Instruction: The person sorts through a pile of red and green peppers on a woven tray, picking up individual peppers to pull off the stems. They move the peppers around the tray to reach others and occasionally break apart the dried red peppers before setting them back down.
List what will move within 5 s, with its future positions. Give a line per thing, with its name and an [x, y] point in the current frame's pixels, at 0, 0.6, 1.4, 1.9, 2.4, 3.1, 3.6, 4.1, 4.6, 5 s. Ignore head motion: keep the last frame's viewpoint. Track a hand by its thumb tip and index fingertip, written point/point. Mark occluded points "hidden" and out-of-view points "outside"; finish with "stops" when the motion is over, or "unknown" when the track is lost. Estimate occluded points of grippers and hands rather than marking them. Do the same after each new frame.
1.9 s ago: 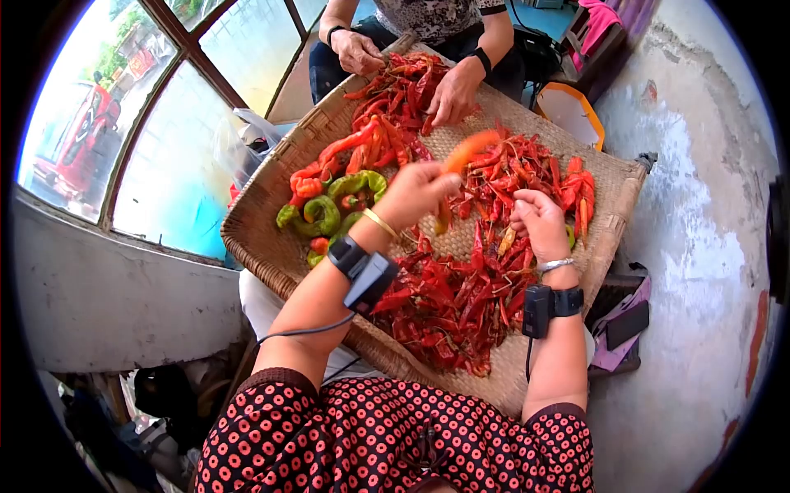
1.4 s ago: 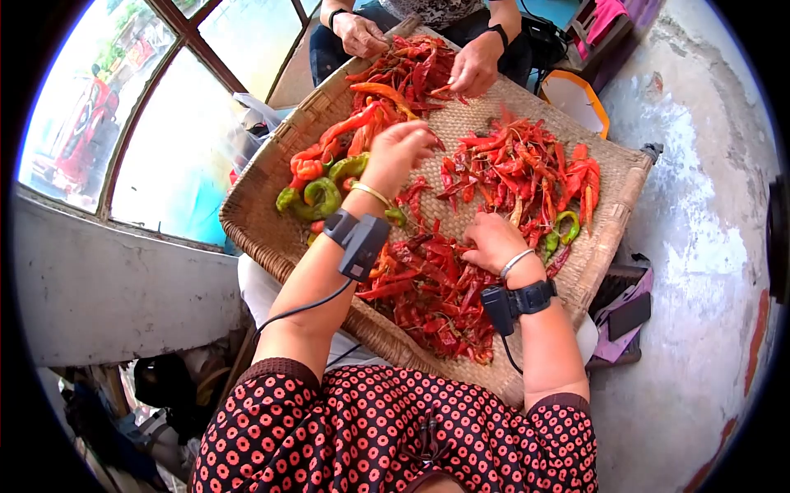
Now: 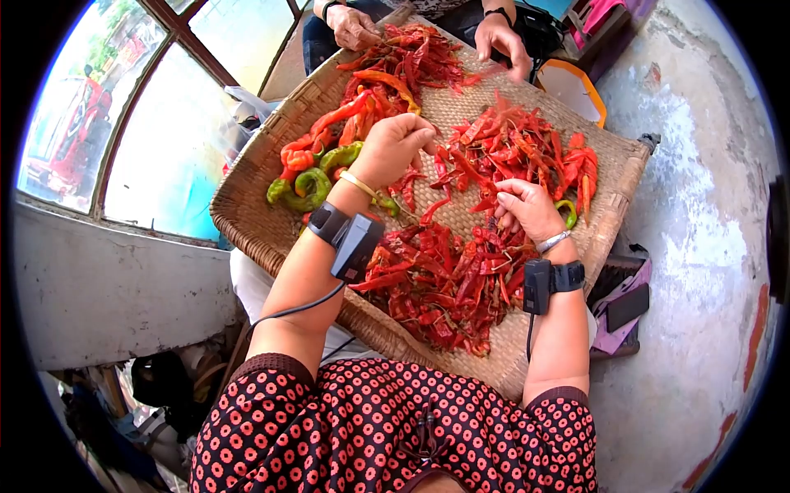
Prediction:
long orange-yellow pepper: [388, 81] [388, 81] [388, 81] [388, 81] [388, 81] [502, 177] [443, 155] [361, 108] [371, 109] [371, 109]
small dried red pepper: hidden hidden hidden [494, 191] [483, 178] hidden hidden hidden hidden hidden
thin dried red pepper: hidden hidden hidden hidden hidden hidden hidden [461, 229] [482, 187] hidden
left hand: [432, 130]/[435, 137] [475, 188]/[474, 176] [447, 210]/[441, 202] [449, 150]/[446, 158] [475, 183]/[466, 174] [435, 133]/[439, 133] [456, 140]/[457, 149] [407, 110]/[407, 104] [469, 170]/[465, 180] [427, 124]/[434, 123]
right hand: [499, 194]/[491, 188] [498, 187]/[490, 187] [486, 231]/[493, 224] [497, 194]/[500, 193] [483, 189]/[483, 187] [506, 190]/[516, 181] [481, 186]/[488, 178] [470, 212]/[472, 214] [498, 176]/[492, 179] [429, 241]/[434, 209]

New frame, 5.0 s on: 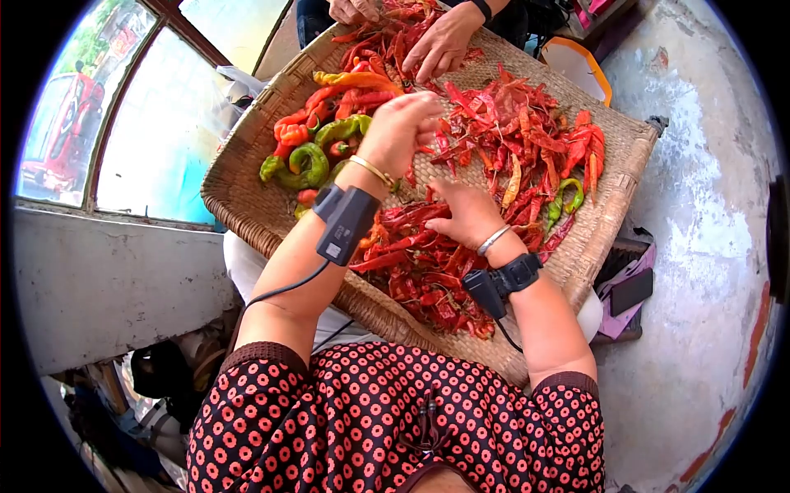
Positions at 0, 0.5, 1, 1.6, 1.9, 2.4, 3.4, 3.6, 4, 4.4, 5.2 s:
pale yellow dried pepper: [511, 182] [512, 180] [512, 178] [505, 178] [514, 168] [506, 155] [434, 135] stops
dried red pepper: hidden hidden hidden hidden hidden hidden [482, 170] [419, 105] hidden hidden hidden
left hand: [430, 94]/[437, 94] [484, 237]/[490, 229] [467, 239]/[479, 241] [466, 217]/[473, 212] [461, 214]/[465, 205] [498, 195]/[489, 198] [472, 182]/[466, 173] [426, 119]/[415, 106] [465, 172]/[459, 163] [466, 150]/[468, 144] [454, 165]/[457, 157]
right hand: [431, 219]/[436, 185] [501, 177]/[508, 162] [514, 182]/[524, 178] [501, 167]/[513, 178] [506, 170]/[517, 177] [499, 162]/[494, 166] [493, 178]/[491, 167] [460, 214]/[466, 200] [463, 209]/[468, 199] [497, 166]/[499, 161] [515, 165]/[520, 166]

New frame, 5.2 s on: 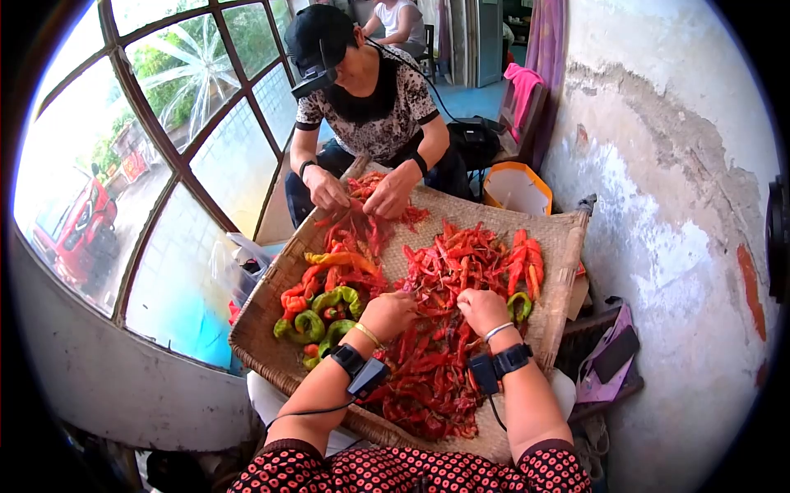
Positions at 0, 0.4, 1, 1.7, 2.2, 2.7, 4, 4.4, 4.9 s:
dried red pepper: hidden hidden hidden hidden [445, 322] [436, 305] hidden hidden hidden
left hand: [414, 313]/[415, 306] [438, 321]/[442, 306] [401, 311]/[410, 299] [346, 253]/[336, 241] [433, 334]/[439, 318] [420, 304]/[421, 302] [430, 320]/[434, 309] [423, 313]/[425, 308] [425, 306]/[426, 295]
right hand: [460, 301]/[465, 300] [440, 291]/[431, 293] [442, 336]/[446, 328] [448, 337]/[453, 333] [452, 320]/[453, 315] [447, 298]/[445, 294] [440, 318]/[443, 319] [436, 323]/[434, 309] [440, 314]/[442, 315]

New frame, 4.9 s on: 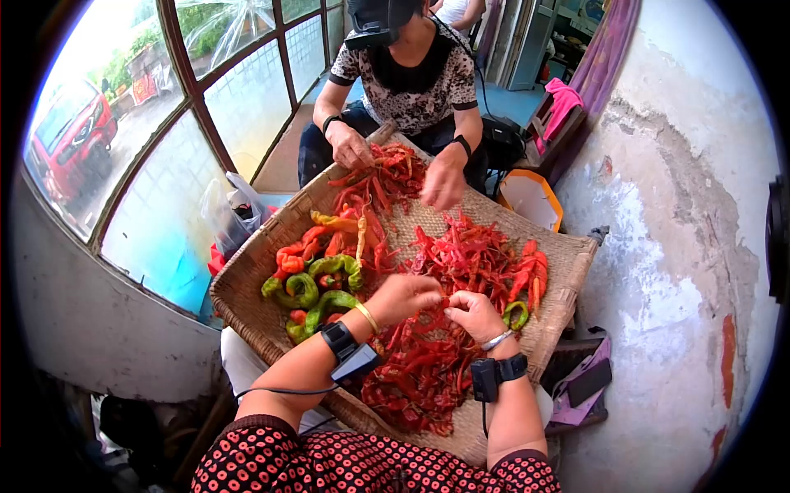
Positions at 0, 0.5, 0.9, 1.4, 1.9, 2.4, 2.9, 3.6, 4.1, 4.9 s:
wrinkled dried red pepper: [444, 301] [405, 266] hidden hidden hidden hidden hidden hidden hidden hidden
left hand: [435, 295]/[437, 284] [403, 249]/[407, 251] [421, 283]/[422, 267] [430, 314]/[438, 303] [403, 245]/[406, 247] [425, 277]/[426, 264] [444, 310]/[451, 299] [396, 242]/[396, 231] [448, 310]/[450, 303] [411, 272]/[405, 256]
right hand: [446, 307]/[448, 308] [442, 315]/[442, 308] [398, 386]/[392, 373] [441, 332]/[448, 322] [454, 305]/[464, 298] [453, 310]/[456, 303] [448, 311]/[443, 299] [464, 296]/[461, 284] [453, 288]/[452, 279] [434, 309]/[437, 288]

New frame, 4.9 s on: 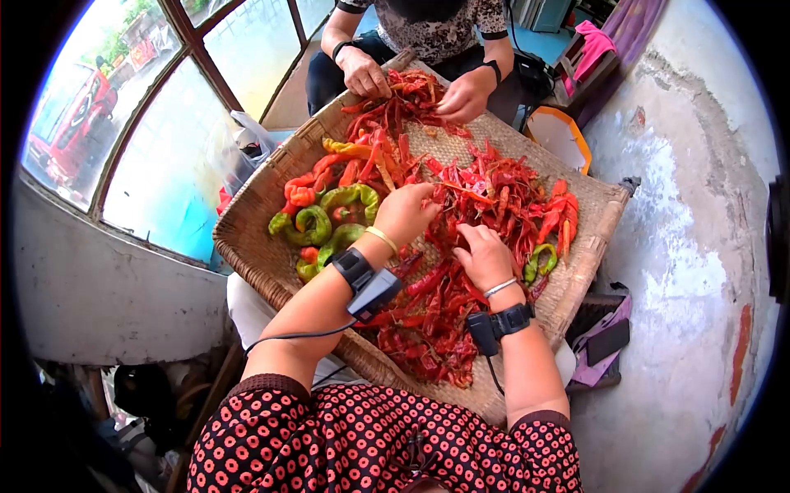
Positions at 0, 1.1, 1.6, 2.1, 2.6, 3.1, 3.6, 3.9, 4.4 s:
left hand: [434, 204]/[429, 187] [451, 192]/[446, 206] [423, 221]/[419, 209] [425, 165]/[411, 139] [444, 230]/[445, 226] [444, 205]/[441, 193] [479, 207]/[474, 166] [496, 214]/[488, 176] [469, 214]/[476, 202]
right hand: [459, 247]/[464, 223] [478, 227]/[478, 220] [464, 264]/[465, 256] [475, 250]/[474, 239] [476, 235]/[473, 226] [495, 229]/[505, 203] [494, 241]/[504, 211] [500, 243]/[509, 221] [505, 239]/[509, 234]

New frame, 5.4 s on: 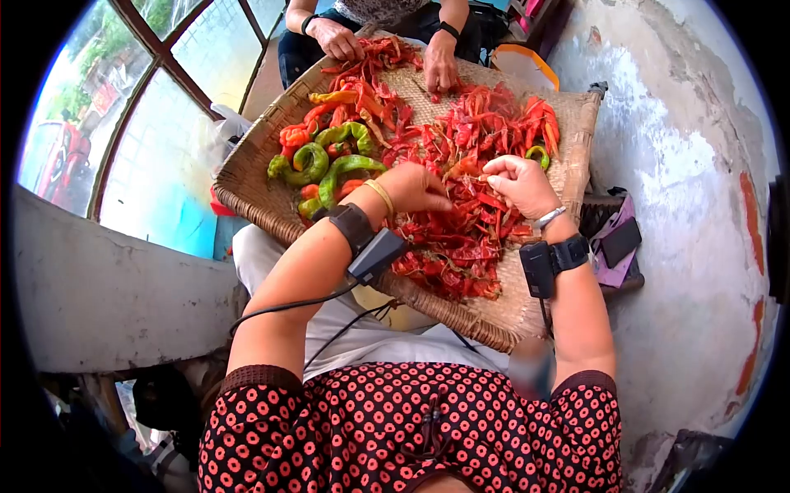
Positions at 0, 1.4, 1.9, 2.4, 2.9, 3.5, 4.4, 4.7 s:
orange-red dried pepper: hidden hidden hidden [460, 182] [447, 122] hidden hidden hidden
left hand: [445, 206]/[441, 196] [453, 182]/[455, 172] [444, 156]/[445, 161] [451, 180]/[455, 172] [430, 127]/[433, 129] [445, 186]/[459, 169] [435, 180]/[418, 177] [441, 173]/[435, 173]
right hand: [489, 177]/[485, 173] [490, 191]/[494, 193] [483, 143]/[482, 152] [453, 215]/[456, 211] [484, 164]/[483, 165] [460, 192]/[454, 188] [466, 221]/[464, 207] [469, 220]/[471, 214]

